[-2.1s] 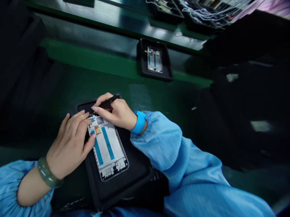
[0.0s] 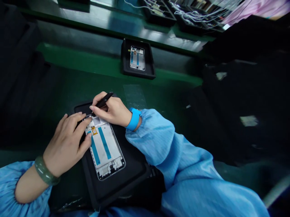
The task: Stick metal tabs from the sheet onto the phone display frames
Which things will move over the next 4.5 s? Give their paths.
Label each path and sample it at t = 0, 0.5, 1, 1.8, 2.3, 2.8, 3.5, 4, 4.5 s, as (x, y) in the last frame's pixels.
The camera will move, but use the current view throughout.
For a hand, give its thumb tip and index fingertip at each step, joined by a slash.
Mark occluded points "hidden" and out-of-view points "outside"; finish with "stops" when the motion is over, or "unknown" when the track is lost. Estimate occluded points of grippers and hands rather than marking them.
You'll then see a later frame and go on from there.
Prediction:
black tweezers: (102, 102) (108, 96) (110, 94) (112, 48) (141, 73) (149, 96) (169, 148) (185, 149) (183, 146)
black tray with phone display frame: (109, 151) (109, 151) (110, 150) (81, 41) stops
black tray with phone display frame: (138, 58) (138, 58) (138, 58) (138, 58) (143, 53) (107, 155) (102, 151) stops
clear sheet of metal tabs: hidden hidden hidden (152, 152) (152, 152) (152, 152) (158, 159) (160, 164) (163, 164)
left hand: (88, 134)/(92, 119) (88, 134)/(92, 119) (88, 133)/(92, 118) (84, 125)/(81, 109) (87, 123)/(86, 111) (91, 127)/(93, 106) (150, 146)/(149, 145) (151, 143)/(143, 140) (155, 144)/(145, 140)
right hand: (90, 107)/(92, 106) (93, 103)/(97, 101) (107, 92)/(102, 90) (112, 50)/(117, 55) (140, 75)/(138, 71) (130, 178)/(125, 169) (157, 147)/(153, 140) (162, 148)/(158, 146) (164, 146)/(156, 146)

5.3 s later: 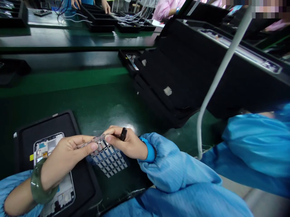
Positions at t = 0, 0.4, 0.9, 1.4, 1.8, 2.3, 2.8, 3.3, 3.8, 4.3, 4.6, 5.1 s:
black tweezers: (123, 134) (127, 135) (141, 109) (120, 129) (134, 92) (128, 123) (127, 120) (103, 115) (61, 120) (65, 120) stops
small metal tab: hidden hidden hidden hidden hidden (113, 134) (114, 130) (82, 129) (48, 137) (51, 135) stops
left hand: (98, 144)/(100, 140) (100, 142)/(104, 141) (100, 139)/(103, 125) (100, 143)/(103, 129) (103, 144)/(105, 128) (106, 140)/(104, 126) (108, 139)/(106, 125) (84, 133)/(83, 138) (50, 160)/(49, 144) (51, 159)/(50, 145) (50, 160)/(50, 143) (52, 156)/(56, 139)
right hand: (105, 137)/(102, 139) (113, 142)/(106, 133) (134, 106)/(129, 108) (122, 134)/(110, 127) (124, 94)/(121, 97) (117, 124)/(122, 124) (120, 117)/(121, 118) (89, 116)/(90, 110) (41, 125)/(53, 120) (47, 126)/(54, 119) stops

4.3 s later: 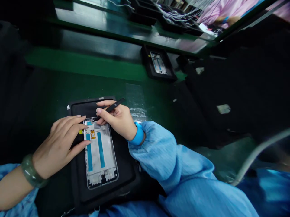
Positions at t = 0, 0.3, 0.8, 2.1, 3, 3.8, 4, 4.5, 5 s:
black tweezers: (110, 108) (109, 109) (108, 109) (105, 109) (105, 108) (106, 108) (105, 109) (103, 111) (106, 108)
left hand: (88, 142)/(87, 128) (87, 142)/(88, 127) (89, 139)/(93, 124) (89, 137)/(92, 122) stops
right hand: (95, 110)/(96, 104) (95, 110)/(96, 104) (95, 111)/(96, 105) (94, 111)/(91, 108) (94, 110)/(94, 106) (94, 110)/(94, 109) (93, 111)/(93, 109) (92, 113)/(92, 113) (93, 110)/(94, 110)

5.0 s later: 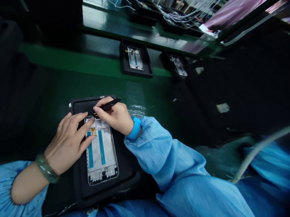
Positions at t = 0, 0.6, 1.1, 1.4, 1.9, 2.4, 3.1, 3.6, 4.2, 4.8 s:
black tweezers: (107, 106) (106, 108) (113, 106) (159, 72) (153, 83) (196, 102) (163, 120) (162, 121) (161, 119) (157, 116)
black tray with phone display frame: (103, 148) (103, 148) (103, 148) (104, 146) (92, 61) (58, 40) (40, 41) stops
black tray with phone display frame: (135, 58) (135, 58) (135, 58) (135, 58) (135, 58) (135, 58) (111, 77) (113, 147) (110, 149) (110, 149)
small metal tab: hidden hidden hidden hidden hidden hidden (144, 125) (144, 125) (141, 126) (124, 123)
left hand: (90, 135)/(94, 119) (90, 135)/(93, 119) (91, 136)/(93, 121) (131, 135)/(117, 131) (111, 71)/(106, 65) (99, 62)/(95, 54) (100, 107)/(96, 100) (121, 200)/(135, 181) (138, 147)/(140, 133) (128, 130)/(126, 131)
right hand: (95, 108)/(95, 108) (94, 111)/(93, 110) (103, 104)/(101, 104) (156, 73)/(150, 71) (153, 84)/(148, 83) (194, 96)/(177, 98) (155, 117)/(155, 118) (154, 119)/(153, 120) (152, 117)/(152, 117) (150, 116)/(144, 111)

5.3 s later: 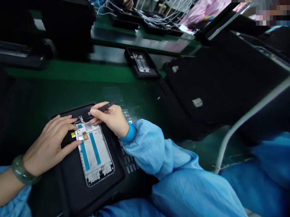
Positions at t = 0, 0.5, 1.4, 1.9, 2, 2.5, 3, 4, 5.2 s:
black tweezers: (101, 110) (100, 116) (100, 117) (103, 114) (105, 105) (96, 107) (94, 110) (90, 108) (93, 111)
left hand: (79, 142)/(78, 129) (80, 143)/(79, 131) (78, 140)/(83, 126) stops
right hand: (89, 111)/(92, 109) (87, 117)/(90, 117) (88, 119)/(89, 119) (89, 116)/(91, 114) (89, 108)/(92, 106) (85, 114)/(84, 107) (85, 115)/(83, 110) (83, 114)/(77, 110) (82, 116)/(81, 112)

